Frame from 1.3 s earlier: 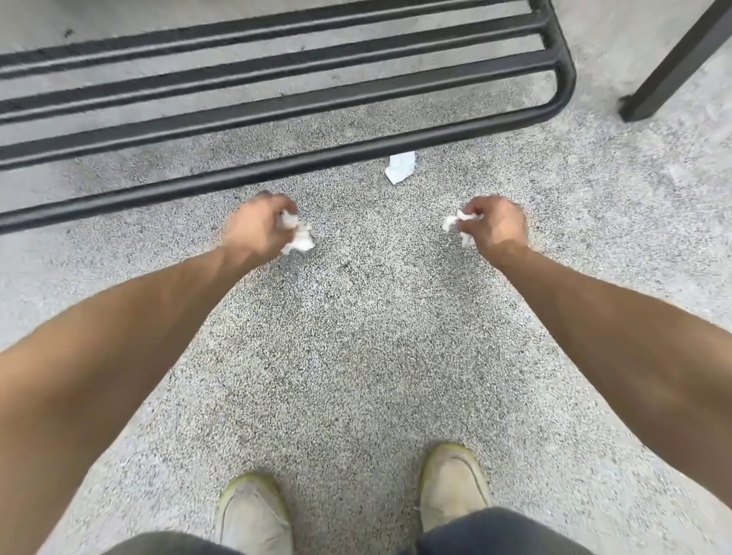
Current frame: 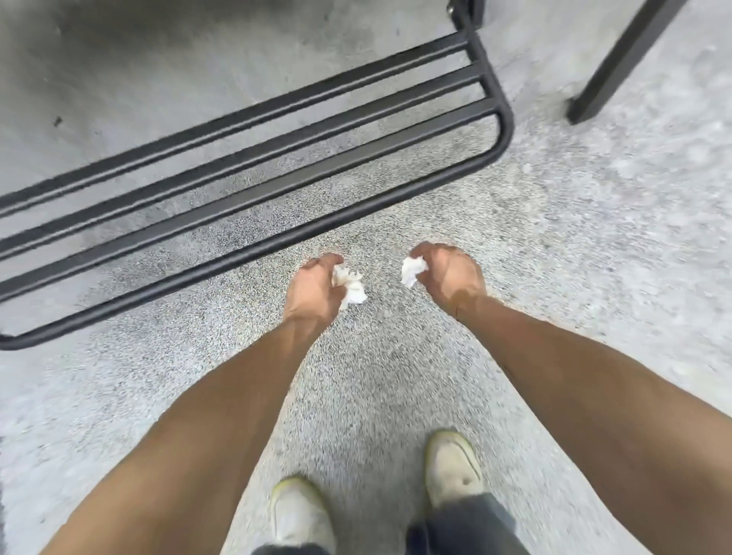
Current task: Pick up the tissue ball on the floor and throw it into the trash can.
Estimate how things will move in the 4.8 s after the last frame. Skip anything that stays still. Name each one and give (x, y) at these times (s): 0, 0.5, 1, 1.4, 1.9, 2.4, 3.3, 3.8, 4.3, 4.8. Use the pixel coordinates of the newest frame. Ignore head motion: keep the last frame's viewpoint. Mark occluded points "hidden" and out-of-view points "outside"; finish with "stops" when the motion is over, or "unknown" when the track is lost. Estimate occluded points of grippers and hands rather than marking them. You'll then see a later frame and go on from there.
stained crumpled tissue ball: (350, 286) hidden hidden hidden hidden hidden hidden hidden outside outside
white crumpled tissue wad: (413, 270) hidden hidden hidden hidden hidden hidden hidden outside outside

